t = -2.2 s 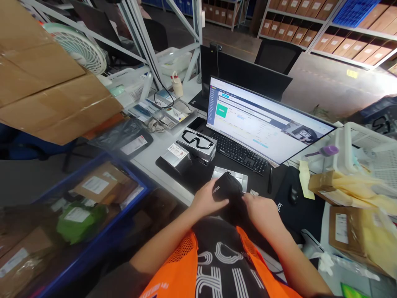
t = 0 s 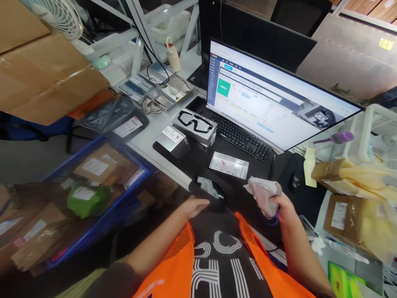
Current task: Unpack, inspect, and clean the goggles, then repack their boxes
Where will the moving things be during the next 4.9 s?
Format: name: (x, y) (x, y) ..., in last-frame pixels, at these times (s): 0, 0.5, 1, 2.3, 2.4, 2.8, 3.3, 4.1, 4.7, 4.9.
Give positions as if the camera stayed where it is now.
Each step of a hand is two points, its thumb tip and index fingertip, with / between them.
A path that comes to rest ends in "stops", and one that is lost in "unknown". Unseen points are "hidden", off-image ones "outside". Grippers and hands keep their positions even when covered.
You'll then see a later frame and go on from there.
grey drawstring pouch: (265, 195) (221, 209) hidden (235, 195) (235, 200) (224, 192) (228, 199) (226, 201) (223, 187) (203, 173)
left hand: (210, 202)/(212, 190) (210, 191)/(213, 188) (212, 204)/(214, 197) (226, 208)/(227, 177) (230, 210)/(235, 180) (216, 194)/(213, 183) (222, 206)/(223, 196) (223, 212)/(223, 198) (206, 177)/(208, 182) (188, 164)/(191, 168)
right hand: (268, 199)/(258, 186) (234, 210)/(216, 204) unknown

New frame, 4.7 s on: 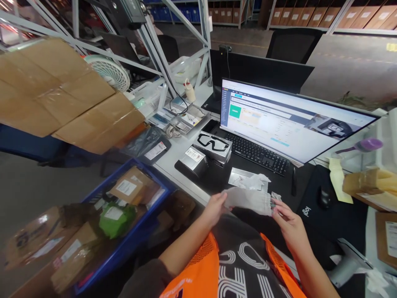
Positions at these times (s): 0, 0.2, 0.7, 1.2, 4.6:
grey drawstring pouch: (248, 200) (229, 188) (216, 174) (220, 174) (220, 174)
pink goggles with red lens: hidden (275, 196) (272, 199) (291, 195) (254, 210)
silver goggles box with white label: (195, 160) (195, 160) (195, 160) (196, 161) (202, 165)
left hand: (229, 192)/(231, 197) (211, 180)/(213, 184) (211, 186)/(207, 175) (191, 175)/(196, 155) (251, 218)/(248, 207)
right hand: (269, 210)/(267, 210) (296, 207)/(294, 206) (292, 203)/(287, 201) (271, 194)/(260, 193) (243, 211)/(243, 216)

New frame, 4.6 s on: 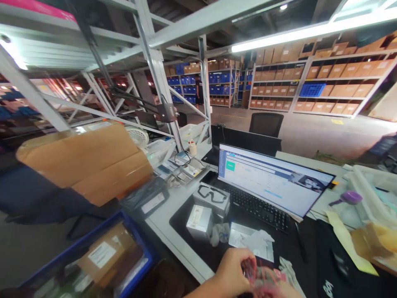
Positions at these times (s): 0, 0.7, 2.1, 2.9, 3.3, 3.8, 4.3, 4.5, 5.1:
pink goggles with red lens: (261, 276) (266, 261) (273, 256) (267, 264) (268, 263) (264, 263) (264, 260) (267, 258) (268, 258)
small crumpled tissue: (290, 273) (290, 273) (290, 273) (290, 273) (290, 273) (288, 269) (295, 265) (297, 278) (279, 283)
left hand: (258, 289)/(253, 272) (257, 266)/(258, 253) (256, 269)/(249, 224) (257, 265)/(260, 249) (256, 263)/(258, 253) (254, 263)/(254, 252) (253, 260)/(256, 251) (255, 258)/(258, 251) (259, 261)/(259, 247)
right hand: (248, 277)/(249, 288) (278, 262)/(272, 257) (305, 268)/(294, 257) (294, 266)/(282, 251) (291, 266)/(279, 252) (293, 272)/(294, 263) (300, 264)/(298, 267) (298, 266)/(296, 268) (272, 282)/(270, 272)

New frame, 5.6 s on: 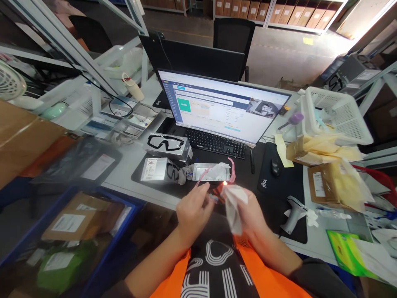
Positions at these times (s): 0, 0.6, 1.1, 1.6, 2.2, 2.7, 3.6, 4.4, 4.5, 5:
pink goggles with red lens: (219, 191) (216, 188) (214, 188) (215, 188) (215, 188) (213, 188) (214, 193) (222, 197) stops
small crumpled tissue: (234, 207) (216, 209) (215, 209) (217, 207) (225, 200) (218, 197) (225, 206) (249, 193) (249, 196) (250, 209)
left hand: (208, 196)/(210, 186) (208, 193)/(205, 184) (204, 193)/(205, 182) (205, 194)/(205, 183) (205, 194)/(208, 183) (202, 197)/(205, 185) (203, 195)/(205, 181) (206, 200)/(212, 186) (207, 200)/(213, 186) (209, 201)/(220, 189)
right hand: (226, 193)/(225, 191) (216, 196)/(216, 193) (215, 197)/(216, 194) (219, 193)/(219, 192) (228, 182)/(223, 182) (229, 183)/(222, 182) (218, 204)/(213, 207) (254, 193)/(252, 193) (253, 192)/(252, 197) (250, 195)/(259, 209)

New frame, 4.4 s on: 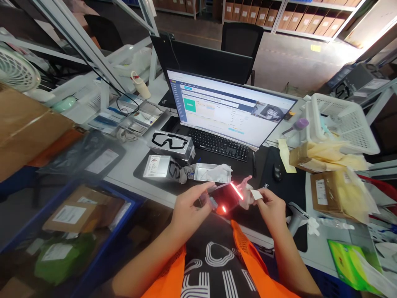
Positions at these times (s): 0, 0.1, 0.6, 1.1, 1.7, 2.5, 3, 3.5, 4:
pink goggles with red lens: (224, 198) (225, 197) (225, 200) (225, 204) (221, 197) (229, 188) (231, 190) stops
small crumpled tissue: (251, 195) (250, 199) (250, 212) (267, 192) hidden hidden hidden hidden hidden
large white tissue: (221, 172) (221, 172) (221, 172) (221, 172) (266, 184) (238, 200) (240, 193) (248, 188) (245, 191)
left hand: (208, 199)/(215, 186) (208, 199)/(215, 186) (210, 201)/(222, 190) (213, 202)/(223, 192) (208, 196)/(216, 186) (216, 193)/(220, 182) (221, 193)/(224, 182) (224, 193)/(229, 182) (224, 194)/(229, 183)
right hand: (256, 196)/(253, 196) (254, 195)/(253, 200) (251, 198)/(260, 212) (275, 179)/(268, 189) (280, 188)/(280, 180) (229, 201)/(240, 201) (234, 200)/(247, 204) (244, 188)/(248, 187) (243, 188)/(251, 191)

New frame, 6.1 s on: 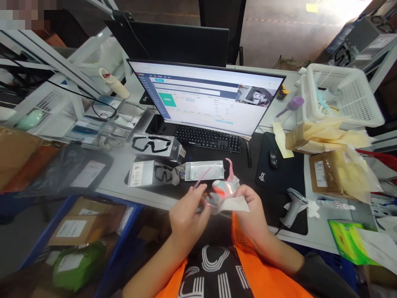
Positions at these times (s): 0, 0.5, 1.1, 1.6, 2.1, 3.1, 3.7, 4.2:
pink goggles with red lens: (218, 193) (218, 194) (219, 195) (219, 193) (234, 188) (246, 189) (243, 201) hidden
large white tissue: (232, 201) (232, 201) (229, 206) (255, 198) (262, 204) stops
small clear spray bottle: (336, 204) (336, 204) (336, 204) (336, 204) (336, 204) (373, 224) (266, 211) (258, 224)
left hand: (205, 200)/(207, 187) (205, 200)/(208, 187) (207, 199)/(209, 187) (209, 196)/(211, 184) (225, 190)/(226, 180) (246, 193)/(253, 197) (243, 203)/(252, 214) unknown
right hand: (225, 208)/(239, 203) (224, 204)/(238, 203) (220, 209)/(235, 207) (255, 204)/(252, 197) (270, 217)/(266, 205) (353, 211)/(373, 217) (263, 224)/(262, 198) (258, 235)/(248, 209)

